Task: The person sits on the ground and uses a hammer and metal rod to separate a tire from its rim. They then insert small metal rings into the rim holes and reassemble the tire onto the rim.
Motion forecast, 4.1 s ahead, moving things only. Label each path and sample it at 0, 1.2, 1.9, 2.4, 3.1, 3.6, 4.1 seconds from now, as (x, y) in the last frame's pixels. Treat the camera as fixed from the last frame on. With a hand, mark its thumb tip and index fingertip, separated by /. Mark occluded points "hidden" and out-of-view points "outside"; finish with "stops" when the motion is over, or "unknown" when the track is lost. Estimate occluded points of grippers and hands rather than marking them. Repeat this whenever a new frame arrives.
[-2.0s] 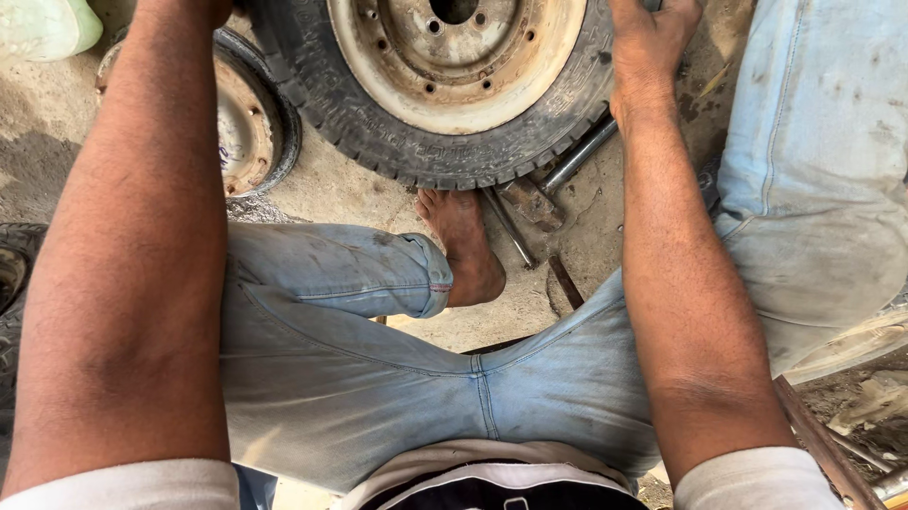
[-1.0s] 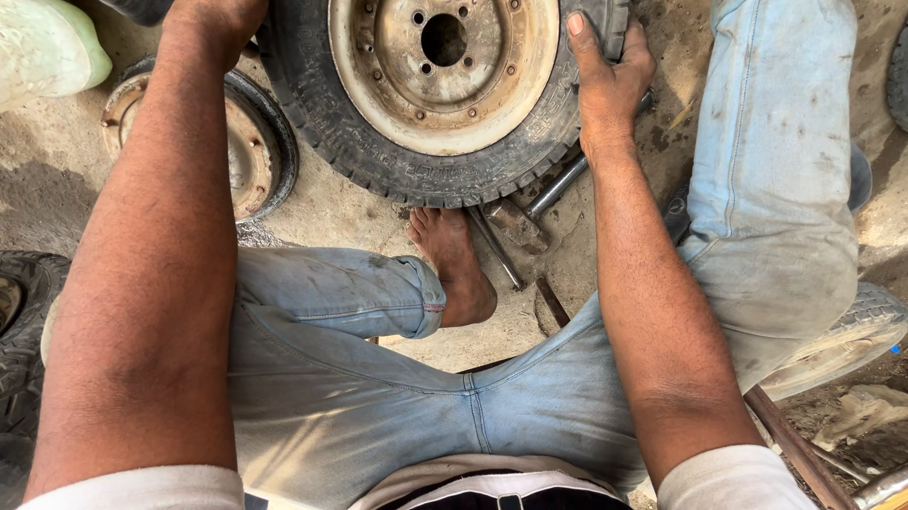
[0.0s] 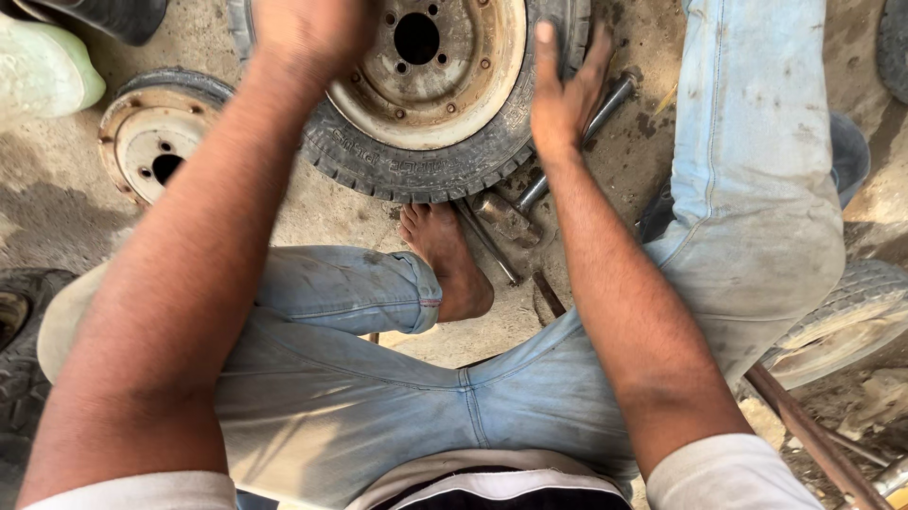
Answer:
black tire on a cream metal rim: (416, 38) (350, 48) stops
handful of small rusty metal nuts: hidden (585, 82) hidden hidden hidden (525, 44) (518, 17)
small green leaf: hidden hidden hidden (553, 62) (559, 59) (545, 30) (543, 27)
right hand: (536, 45)/(600, 31) (574, 101)/(599, 81) (554, 74)/(563, 50) (576, 84)/(574, 65) (579, 87)/(585, 73) outside (571, 7)/outside

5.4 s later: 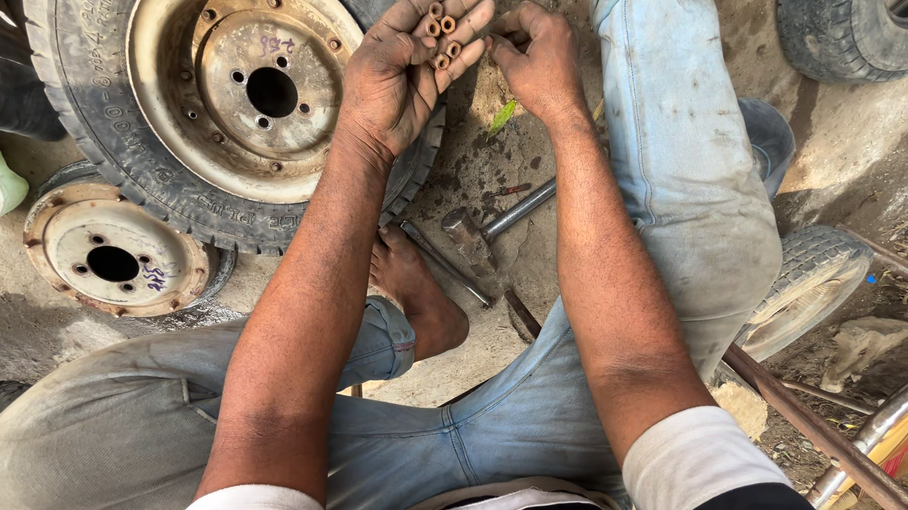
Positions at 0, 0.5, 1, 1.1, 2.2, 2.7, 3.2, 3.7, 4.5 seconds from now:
handful of small rusty metal nuts: (441, 34) (428, 53) (411, 49) (412, 53) (407, 43) (429, 47) hidden hidden hidden
left hand: (427, 48)/outside (410, 18)/(441, 21) (392, 9)/(432, 14) (396, 7)/(430, 14) outside/(423, 25) (415, 2)/(445, 32) (411, 6)/(440, 33) (419, 6)/(443, 31) (427, 16)/(448, 39)
right hand: (495, 40)/(499, 31) (540, 39)/(540, 21) (547, 27)/(553, 12) (552, 44)/(558, 32) unknown

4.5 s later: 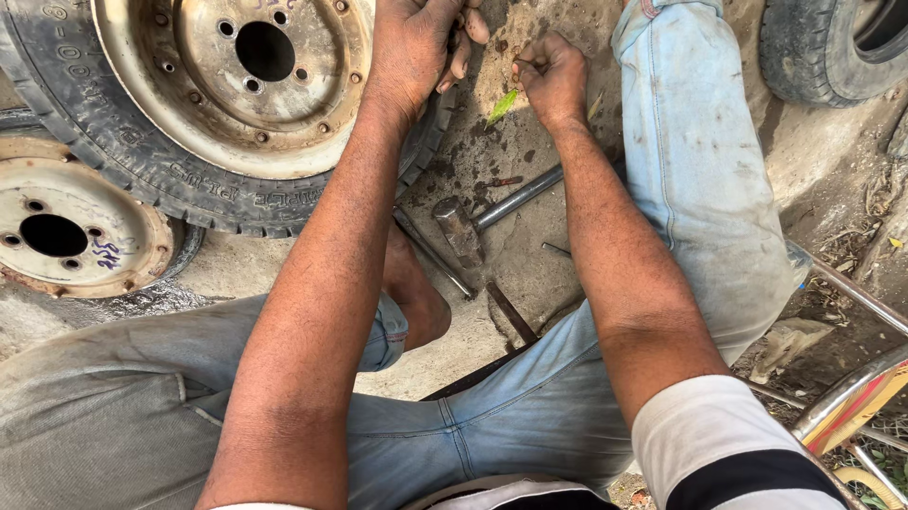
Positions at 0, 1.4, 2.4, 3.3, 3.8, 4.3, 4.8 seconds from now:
left hand: outside/(473, 11) outside/(474, 9) outside outside/(470, 4) outside outside (304, 137)/(324, 121)
right hand: (524, 64)/(528, 59) (514, 77)/(520, 73) outside unknown

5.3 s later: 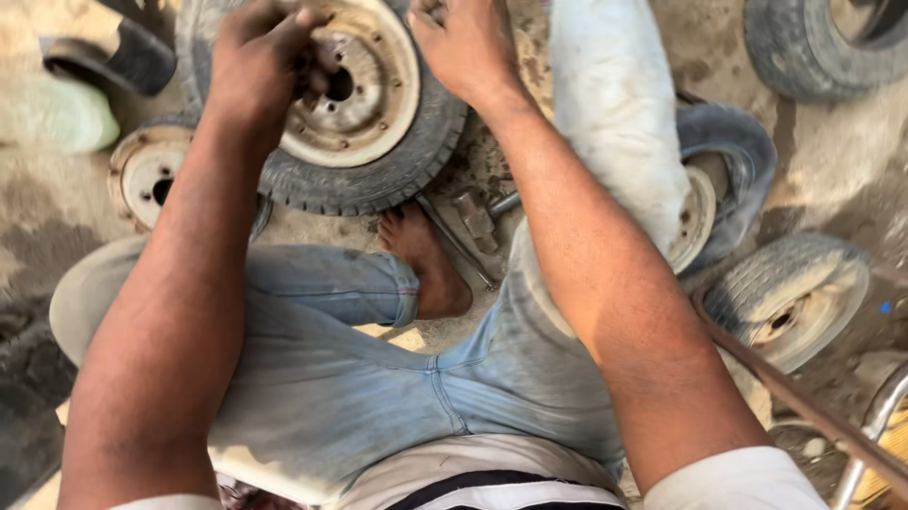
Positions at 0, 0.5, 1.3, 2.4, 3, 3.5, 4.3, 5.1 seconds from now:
left hand: (309, 18)/(323, 26) (330, 53)/(340, 53) (411, 92)/(410, 86) (410, 92)/(407, 94) (410, 92)/(408, 91) (408, 89)/(410, 91) (322, 26)/(322, 30) (272, 61)/(278, 80)
right hand: (411, 16)/(421, 10) (449, 81)/(435, 81) (445, 1)/(464, 9) (438, 19)/(445, 13) (443, 35)/(435, 31) (425, 23)/(431, 18) (389, 42)/(391, 36) (327, 100)/(318, 91)

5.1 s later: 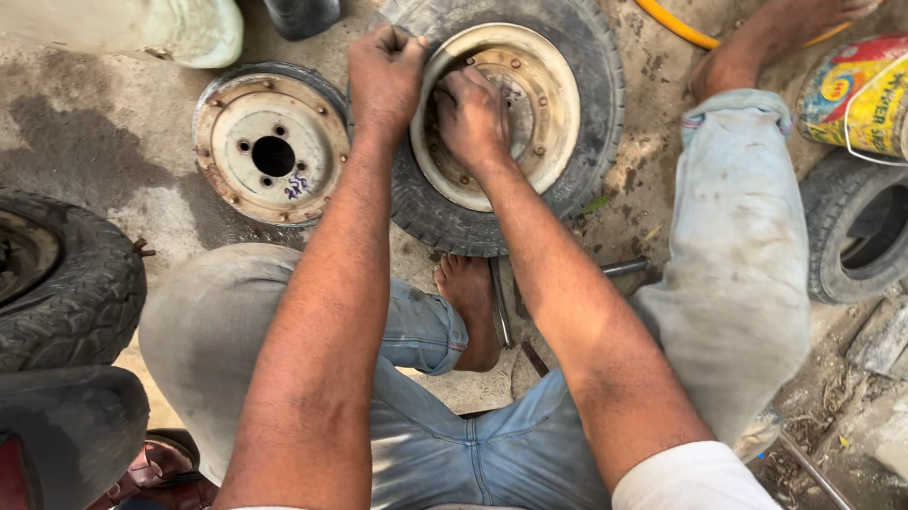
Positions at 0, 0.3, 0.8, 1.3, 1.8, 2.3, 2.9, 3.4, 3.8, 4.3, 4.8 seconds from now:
left hand: (420, 38)/(412, 58) (418, 16)/(415, 41) (405, 5)/(411, 40) outside/(418, 36) outside/(418, 25) (425, 4)/(426, 21) (426, 5)/(423, 21) outside/(423, 13) stops
right hand: (446, 99)/(441, 85) (443, 81)/(442, 69) (417, 50)/(431, 52) (421, 71)/(422, 53) (445, 70)/(449, 57) (445, 82)/(448, 61) (442, 85)/(445, 58) (443, 79)/(450, 50) (447, 77)/(452, 53) (445, 80)/(449, 49) (441, 80)/(441, 47)

